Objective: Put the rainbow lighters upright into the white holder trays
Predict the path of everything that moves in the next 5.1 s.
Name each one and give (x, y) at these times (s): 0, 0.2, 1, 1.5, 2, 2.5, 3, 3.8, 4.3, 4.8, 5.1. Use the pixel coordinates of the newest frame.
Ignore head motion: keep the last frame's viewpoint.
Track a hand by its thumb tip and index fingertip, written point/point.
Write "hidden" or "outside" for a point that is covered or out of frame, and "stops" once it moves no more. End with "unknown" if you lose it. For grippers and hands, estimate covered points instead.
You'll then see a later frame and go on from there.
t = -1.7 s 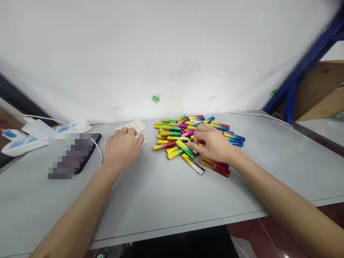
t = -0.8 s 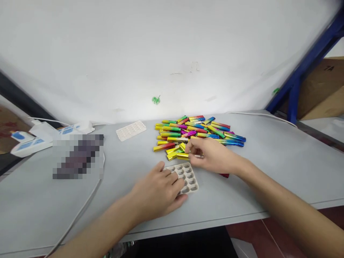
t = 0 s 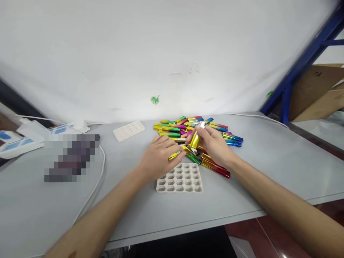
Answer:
white holder tray: (180, 178) (180, 178) (184, 172) (181, 174) stops
silver and gold lighter: (197, 136) (203, 131) (210, 130) (210, 132) (210, 133) (209, 133) (182, 145) (161, 158) (160, 162) stops
green and gold lighter: (191, 156) (191, 156) (191, 156) (191, 156) (191, 156) (191, 156) (191, 156) (191, 154) (190, 154) (189, 143) (187, 136)
left hand: (183, 152)/(180, 154) (188, 164)/(185, 159) (197, 183)/(191, 162) (187, 157)/(182, 156) (184, 156)/(181, 155) (182, 154)/(180, 154) (164, 141)/(164, 145) (165, 136)/(167, 145) (171, 143)/(176, 144) (166, 134)/(171, 138) (181, 148)/(177, 141)
right hand: (196, 125)/(193, 135) (203, 119)/(195, 124) (209, 117)/(212, 138) (206, 123)/(212, 140) (208, 117)/(212, 140) (206, 122)/(212, 140) (184, 140)/(186, 142) (166, 159)/(168, 152) (185, 140)/(187, 146) (183, 141)/(195, 142) (190, 133)/(195, 133)

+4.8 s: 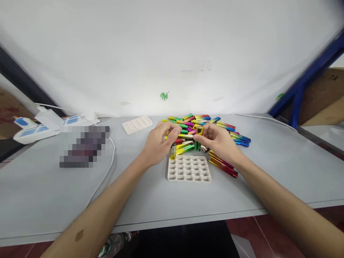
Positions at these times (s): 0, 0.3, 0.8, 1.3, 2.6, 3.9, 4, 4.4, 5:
green and gold lighter: (198, 139) (197, 132) (193, 131) (146, 124) (155, 130) (180, 138) (184, 142) (184, 148) (181, 151)
green and gold lighter: (185, 149) (185, 149) (185, 149) (185, 149) (185, 149) (185, 149) (185, 149) (183, 146) (179, 141)
left hand: (177, 128)/(181, 132) (192, 143)/(187, 136) (189, 136)/(186, 132) (147, 117)/(145, 122) (153, 120)/(159, 132) (187, 143)/(185, 138) (188, 148)/(187, 143) (184, 153)/(185, 149) (190, 149)/(185, 144)
right hand: (193, 136)/(204, 138) (201, 128)/(205, 129) (200, 132)/(201, 136) (209, 123)/(198, 133) (236, 111)/(203, 122) (215, 117)/(196, 133) (212, 119)/(194, 134) (194, 148)/(191, 147) (194, 149)/(192, 148)

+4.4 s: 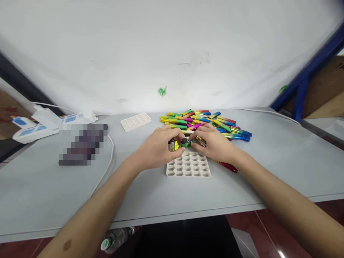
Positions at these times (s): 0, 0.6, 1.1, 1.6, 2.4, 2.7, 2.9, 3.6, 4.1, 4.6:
green and gold lighter: (181, 141) (177, 137) (174, 133) (172, 123) (152, 122) (145, 123) (144, 121) (147, 122) (146, 122) (153, 116)
left hand: (183, 149)/(183, 144) (189, 145)/(184, 140) (179, 126)/(181, 128) (170, 127)/(169, 124) (158, 120)/(160, 120) (141, 104)/(150, 124) (141, 108)/(147, 124) (143, 105)/(152, 123) (147, 112)/(151, 122) (163, 115)/(157, 117)
right hand: (193, 144)/(190, 143) (193, 145)/(191, 144) (195, 129)/(192, 130) (202, 121)/(195, 123) (197, 126)/(194, 133) (197, 128)/(195, 135) (196, 128)/(196, 136) (196, 128)/(195, 135) (194, 132)/(193, 137) (193, 136)/(192, 135)

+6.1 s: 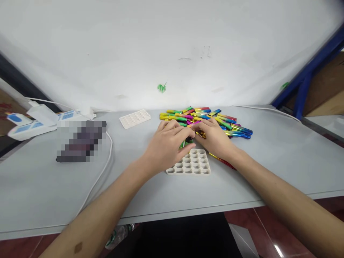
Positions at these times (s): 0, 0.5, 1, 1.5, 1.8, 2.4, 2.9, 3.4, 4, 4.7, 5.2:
silver and gold lighter: hidden hidden (178, 128) (149, 110) (150, 116) (153, 118) (152, 117) (156, 116) (166, 108) (196, 144) (195, 144)
silver and gold lighter: (197, 137) (197, 137) (197, 137) (197, 137) (197, 137) (197, 137) (197, 137) (197, 137) (197, 137) (215, 132) (215, 124)
left hand: (194, 144)/(191, 140) (187, 130)/(189, 123) (176, 128)/(176, 123) (159, 102)/(157, 115) (147, 98)/(154, 119) (151, 100)/(159, 120) (152, 105)/(155, 116) (153, 103)/(157, 118) (173, 110)/(173, 107) (200, 142)/(197, 142) (200, 143)/(196, 142)
right hand: (194, 134)/(191, 133) (196, 126)/(194, 122) (195, 128)/(194, 119) (197, 126)/(194, 123) (196, 127)/(193, 125) (195, 128)/(192, 126) (194, 129)/(190, 128) (194, 129)/(191, 128) (196, 142)/(204, 138) (201, 135)/(203, 139) (200, 124)/(200, 127)

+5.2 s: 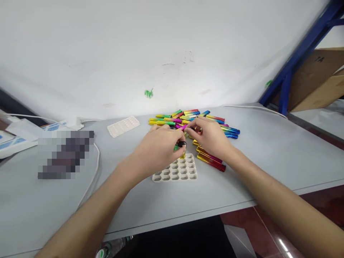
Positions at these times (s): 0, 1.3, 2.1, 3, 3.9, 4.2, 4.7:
silver and gold lighter: (189, 133) (144, 127) (140, 124) (143, 125) (164, 121) (174, 131) (189, 148)
left hand: (186, 148)/(183, 147) (158, 125)/(151, 122) (141, 115)/(146, 124) (143, 117)/(147, 126) (166, 125)/(168, 121) (179, 133)/(180, 124) (162, 122)/(171, 130)
right hand: (187, 129)/(187, 131) (221, 105)/(189, 109) (219, 103)/(188, 119) (207, 107)/(186, 123) (187, 123)/(181, 120) (184, 126)/(183, 124) (183, 132)/(185, 137)

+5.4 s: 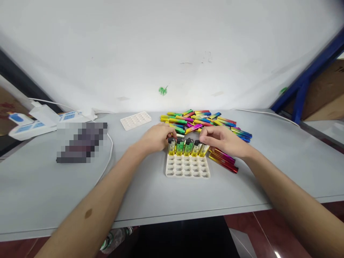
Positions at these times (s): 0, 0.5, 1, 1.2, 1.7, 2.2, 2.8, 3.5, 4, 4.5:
red and gold lighter: (170, 136) (172, 127) (162, 119) (160, 118) (157, 117) (160, 119) (160, 118) (171, 137) (173, 148) (171, 152)
left hand: (162, 143)/(175, 140) (178, 130)/(179, 127) (165, 107)/(168, 121) (160, 104)/(162, 122) (158, 109)/(161, 116) (160, 109)/(164, 119) (166, 103)/(163, 112) (178, 143)/(177, 139) (176, 152)/(173, 144) (180, 142)/(180, 135)
right hand: (199, 138)/(204, 146) (197, 128)/(196, 136) (197, 129)/(195, 134) (196, 131)/(196, 137) (196, 133)/(198, 139) (196, 133)/(198, 140) (196, 134)/(197, 140) (196, 135)/(196, 140) (195, 136)/(197, 142) (195, 137)/(198, 143)

